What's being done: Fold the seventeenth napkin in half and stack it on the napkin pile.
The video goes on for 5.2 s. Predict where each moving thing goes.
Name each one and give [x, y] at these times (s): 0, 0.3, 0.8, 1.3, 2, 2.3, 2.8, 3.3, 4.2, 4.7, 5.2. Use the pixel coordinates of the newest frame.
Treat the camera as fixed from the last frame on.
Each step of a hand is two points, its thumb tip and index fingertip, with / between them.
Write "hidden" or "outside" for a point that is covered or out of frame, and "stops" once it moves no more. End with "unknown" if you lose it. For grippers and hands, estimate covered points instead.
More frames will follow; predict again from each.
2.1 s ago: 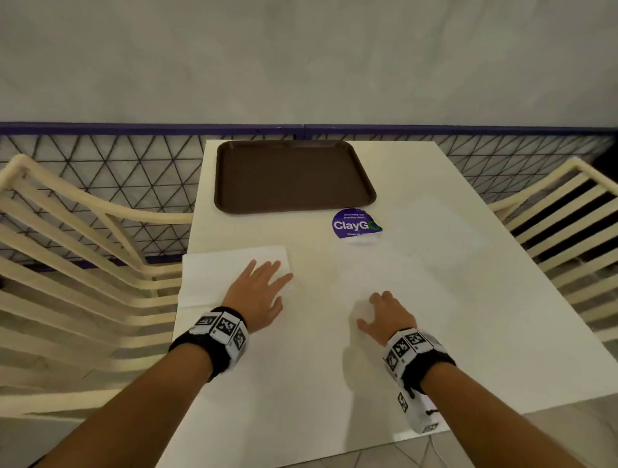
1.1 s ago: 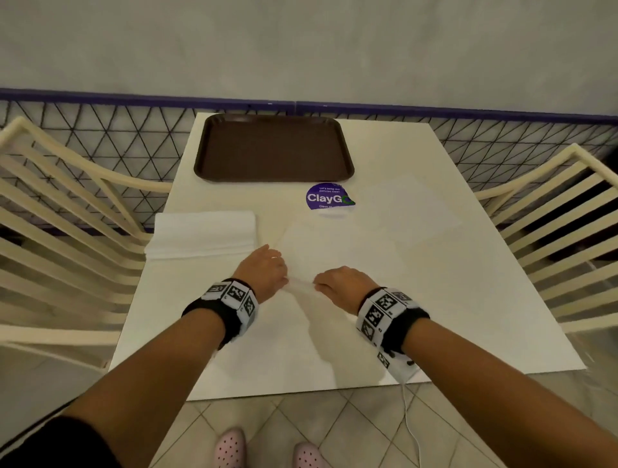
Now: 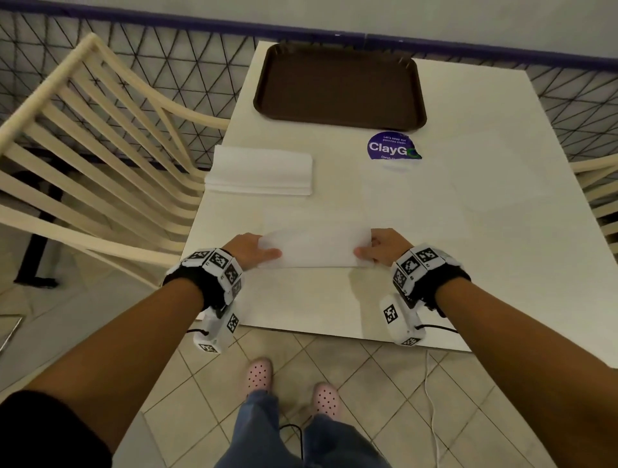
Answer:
white paper napkin: [317, 243] [314, 244] [310, 234] [311, 234] [312, 233] [309, 235] [311, 236] [310, 236] [313, 235] [296, 198] [259, 118]
left hand: [280, 251]/[268, 250] [278, 243]/[267, 245] [276, 229]/[261, 242] [275, 227]/[255, 230] [301, 241]/[283, 226] [300, 242]/[283, 227] [299, 242]/[283, 223] [328, 269]/[326, 245] [284, 252]/[293, 238] [265, 181]/[276, 176] [221, 113]/[236, 107]
right hand: [356, 250]/[359, 246] [354, 244]/[358, 242] [351, 229]/[361, 236] [351, 230]/[364, 233] [349, 230]/[362, 233] [321, 242]/[326, 212] [335, 273]/[332, 250] [353, 263]/[349, 253] [343, 253]/[348, 243] [339, 179]/[334, 180] [298, 118]/[295, 110]

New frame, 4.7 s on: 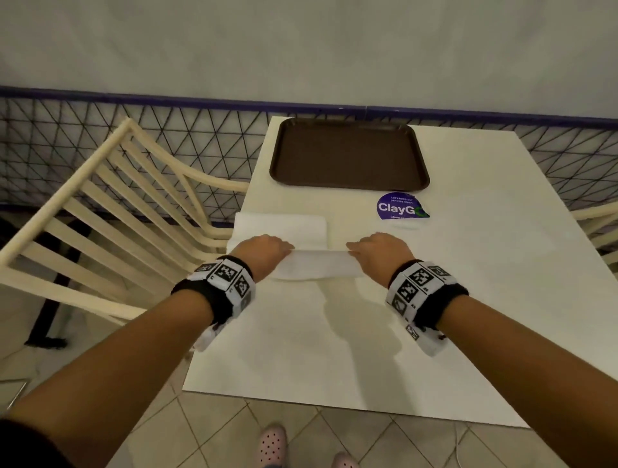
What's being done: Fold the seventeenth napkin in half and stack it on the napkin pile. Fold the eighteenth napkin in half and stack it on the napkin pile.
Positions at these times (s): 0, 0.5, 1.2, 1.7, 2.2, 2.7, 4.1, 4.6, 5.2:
white paper napkin: [314, 264] [278, 192] [275, 232] hidden hidden hidden hidden hidden hidden
white paper napkin: [435, 253] [435, 253] [435, 253] [435, 253] [415, 267] [378, 283] [370, 300] stops
left hand: [284, 248]/[293, 242] [244, 190]/[256, 182] [240, 260]/[247, 254] [274, 248]/[271, 244] [348, 284]/[360, 260] [365, 318]/[351, 324] [330, 290]/[320, 304] [331, 287]/[313, 298] [336, 293]/[350, 281]
right hand: [354, 245]/[348, 244] [313, 190]/[309, 181] [302, 252]/[298, 235] [363, 261]/[375, 248] [394, 292]/[395, 285] [375, 335]/[388, 307] [404, 299]/[414, 307] [402, 297]/[413, 299] [401, 296]/[418, 289]

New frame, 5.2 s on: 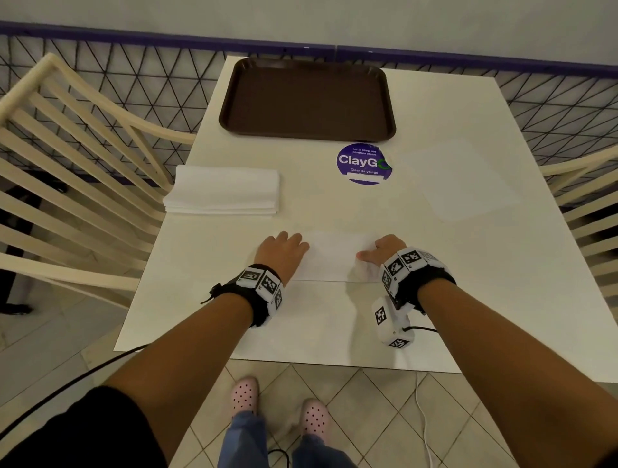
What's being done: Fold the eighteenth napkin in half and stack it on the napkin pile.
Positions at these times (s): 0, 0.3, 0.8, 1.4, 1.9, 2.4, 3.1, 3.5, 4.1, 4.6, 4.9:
white paper napkin: [326, 257] [322, 258] [327, 259] [327, 260] [324, 259] [320, 245] [220, 131] [222, 179] [221, 187] hidden hidden
left hand: [285, 252]/[302, 239] [310, 266]/[300, 247] [309, 272]/[300, 248] [316, 294]/[305, 274] [289, 280]/[301, 254] [283, 254]/[297, 242] [169, 127]/[197, 115] [173, 210]/[200, 187] [194, 218]/[197, 227] [278, 186]/[262, 196] [358, 172]/[350, 174]
right hand: [356, 254]/[376, 247] [345, 247]/[357, 219] [346, 300]/[355, 275] [354, 295]/[350, 275] [348, 287]/[345, 275] [357, 258]/[348, 255] [260, 125]/[251, 121] [256, 188]/[245, 177] [241, 209]/[237, 196] [360, 188]/[363, 178] [422, 199]/[436, 187]

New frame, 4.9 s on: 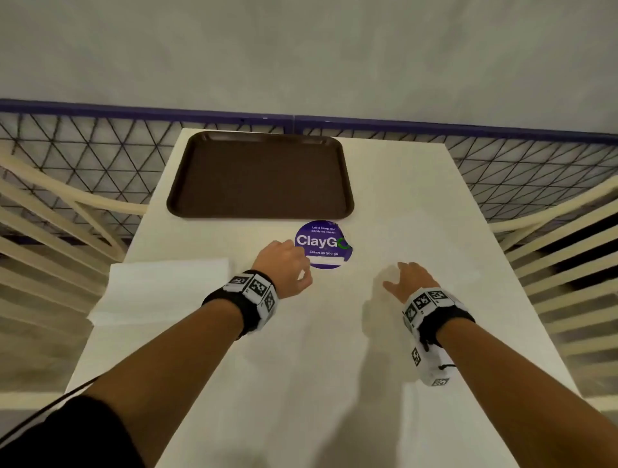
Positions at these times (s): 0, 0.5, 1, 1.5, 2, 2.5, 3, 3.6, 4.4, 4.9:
white paper napkin: [425, 259] [395, 263] [312, 326] [272, 387] [272, 366] [271, 365] [274, 361] [276, 360] [273, 363] [269, 369]
left hand: [314, 268]/[307, 264] [338, 293]/[343, 260] [286, 364]/[290, 352] [233, 414]/[229, 409] [222, 366]/[218, 368] [222, 355]/[206, 373] [224, 352]/[205, 350] [265, 374]/[266, 350] [264, 383]/[269, 352] [278, 415]/[273, 400]
right hand: [385, 283]/[399, 267] [391, 296]/[388, 284] [332, 382]/[327, 354] [309, 410]/[310, 412] [317, 365]/[325, 367] [317, 354]/[328, 362] [318, 352]/[330, 361] [317, 352]/[324, 354] [269, 411]/[272, 373] [309, 413]/[306, 378]

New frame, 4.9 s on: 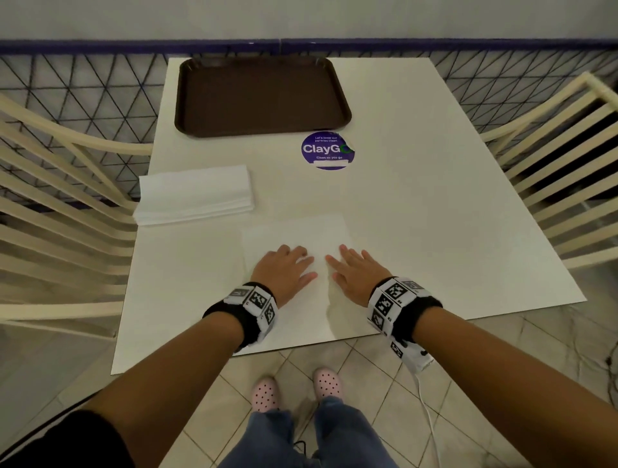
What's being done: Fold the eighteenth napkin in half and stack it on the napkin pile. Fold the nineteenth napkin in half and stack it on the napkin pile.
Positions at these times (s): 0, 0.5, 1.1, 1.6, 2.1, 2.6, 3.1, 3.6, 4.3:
white paper napkin: [296, 245] [297, 245] [297, 242] [298, 235] [233, 181] [200, 171] [196, 193] [196, 194] hidden
stack of folded white napkins: [194, 195] [194, 195] [194, 195] [194, 195] [194, 195] [194, 195] [194, 195] [194, 195] [187, 183]
left hand: [311, 273]/[303, 270] [254, 285]/[243, 295] [274, 261]/[278, 242] [276, 252]/[277, 241] [192, 158]/[204, 147] [159, 197]/[173, 176] [173, 220]/[179, 227] [182, 209]/[185, 212] [172, 196]/[185, 188]
right hand: [335, 270]/[328, 251] [329, 262]/[330, 258] [313, 268]/[308, 248] [327, 233]/[318, 234] [257, 145]/[251, 152] [230, 159]/[217, 155] [223, 197]/[221, 197] [220, 209]/[222, 206] [197, 191]/[205, 192]

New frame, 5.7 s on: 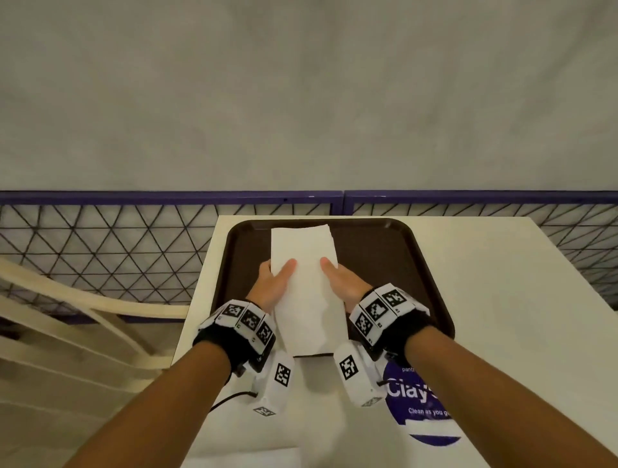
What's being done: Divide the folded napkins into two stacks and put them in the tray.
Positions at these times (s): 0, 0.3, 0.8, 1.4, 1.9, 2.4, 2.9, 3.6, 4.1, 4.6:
stack of folded white napkins: [246, 459] [246, 459] [246, 459] [246, 459] [246, 459] outside [229, 443] [358, 285] [355, 288] [357, 290]
left hand: [297, 255]/[278, 261] [287, 286]/[286, 273] [288, 294]/[277, 292] [276, 290]/[263, 279] [183, 428]/[183, 399] outside outside/[150, 448] [343, 279]/[337, 273] [319, 307]/[312, 277] [286, 289]/[262, 269]
right hand: [314, 255]/[313, 273] [320, 275]/[323, 292] [332, 299]/[329, 310] [329, 286]/[335, 280] outside/[227, 427] outside/[225, 450] outside [372, 283]/[369, 277] [364, 282]/[378, 277] [376, 293]/[382, 282]

